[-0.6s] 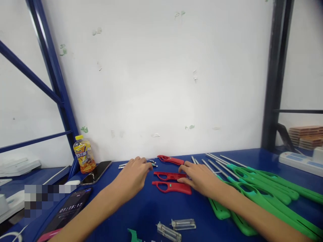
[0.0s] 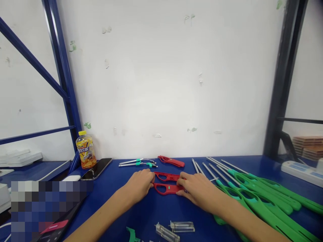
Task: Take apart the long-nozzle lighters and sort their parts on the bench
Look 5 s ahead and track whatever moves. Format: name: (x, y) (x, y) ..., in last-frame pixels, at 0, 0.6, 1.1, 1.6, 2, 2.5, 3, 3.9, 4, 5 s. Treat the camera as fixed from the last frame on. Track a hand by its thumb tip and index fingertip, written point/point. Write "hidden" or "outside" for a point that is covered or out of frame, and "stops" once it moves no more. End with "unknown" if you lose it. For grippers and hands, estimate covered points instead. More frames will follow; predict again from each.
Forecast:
red lighter shell half with sticker: (171, 190) (173, 190) (171, 179) (169, 170) (169, 170) (169, 176) (170, 177) (170, 179) (170, 179) (174, 171)
left hand: (151, 186)/(152, 186) (149, 186)/(156, 186) (157, 174)/(159, 174) (154, 168)/(157, 168) (154, 169)/(157, 167) (156, 176)/(158, 175) (154, 176)/(158, 174) (154, 176)/(158, 176) (154, 176)/(158, 175) (154, 176)/(158, 173)
right hand: (179, 192)/(180, 189) (178, 193)/(180, 187) (178, 183)/(180, 179) (181, 173)/(180, 173) (178, 173)/(178, 170) (179, 179)/(179, 174) (178, 180)/(179, 176) (177, 182)/(179, 178) (178, 183)/(179, 178) (187, 175)/(185, 175)

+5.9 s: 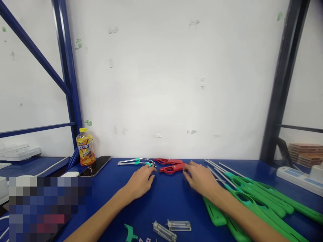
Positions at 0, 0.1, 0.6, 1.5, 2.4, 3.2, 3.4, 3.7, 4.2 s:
green long-nozzle lighter: (210, 204) (210, 204) (205, 194) (171, 179) (163, 169) (154, 169) (154, 170) (155, 170) (158, 174)
small clear-handled screwdriver: (220, 180) (221, 180) (227, 180) hidden hidden hidden hidden hidden hidden
left hand: (153, 176)/(157, 173) (153, 176)/(157, 173) (153, 176)/(157, 174) (148, 165)/(157, 165) (158, 174)/(156, 175) (160, 174)/(155, 183) (157, 173)/(159, 171) (156, 173)/(156, 170) (156, 176)/(152, 175)
right hand: (187, 172)/(186, 172) (192, 171)/(193, 169) (194, 170)/(192, 163) (174, 185)/(176, 176) (178, 172)/(178, 164) (186, 165)/(178, 160) (181, 171)/(177, 160) (181, 169)/(180, 166) (177, 179)/(177, 174)

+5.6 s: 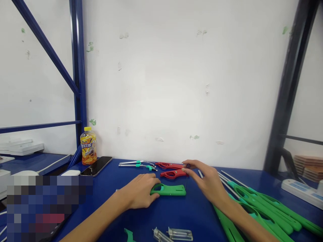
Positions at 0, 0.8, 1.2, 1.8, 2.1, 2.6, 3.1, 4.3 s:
left hand: (160, 197)/(162, 186) (159, 197)/(159, 191) (159, 197)/(157, 193) stops
right hand: (185, 169)/(183, 165) (185, 170)/(182, 166) (187, 165)/(184, 164) (187, 164)/(185, 166) (188, 163)/(184, 163) (189, 161)/(185, 163) (191, 159)/(186, 161) (191, 159)/(187, 160)

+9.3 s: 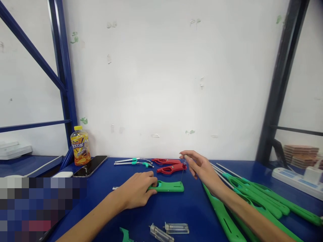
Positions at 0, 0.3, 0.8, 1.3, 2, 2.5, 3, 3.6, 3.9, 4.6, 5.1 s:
small clear-handled screwdriver: (183, 166) (184, 165) hidden hidden hidden (182, 192) (185, 184) (186, 185) (186, 184) (187, 185) hidden
tiny screw: hidden hidden hidden hidden (181, 185) (171, 213) stops
right hand: (185, 156)/(181, 156) (184, 158)/(180, 155) (183, 172)/(182, 178) (183, 180)/(183, 185) (180, 179)/(182, 182) (172, 200)/(174, 205) (177, 194)/(177, 186) (177, 192)/(177, 187) stops

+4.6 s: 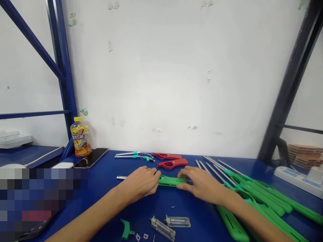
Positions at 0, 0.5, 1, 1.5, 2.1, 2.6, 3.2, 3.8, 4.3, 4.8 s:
green long-nozzle lighter: (165, 181) (164, 181) (164, 182) (165, 182) (165, 182) (165, 182) (163, 186) (162, 189) stops
green lighter shell half: hidden hidden hidden (170, 180) (170, 179) (170, 179) (169, 184) (171, 180) (176, 176) (175, 177)
left hand: (157, 182)/(156, 181) (154, 181)/(155, 181) (156, 183)/(156, 183) (155, 183)/(156, 182) (157, 184)/(159, 182) (159, 185)/(160, 181) (152, 179)/(159, 182) (151, 179)/(159, 180) (149, 171)/(154, 174) (153, 183)/(158, 184)
right hand: (178, 185)/(179, 182) (178, 185)/(180, 182) (178, 184)/(180, 183) (179, 181)/(181, 183) (179, 180)/(179, 183) (178, 176)/(183, 187) (174, 183)/(174, 182) (174, 187)/(172, 177) (185, 179)/(185, 177) (179, 188)/(176, 186)

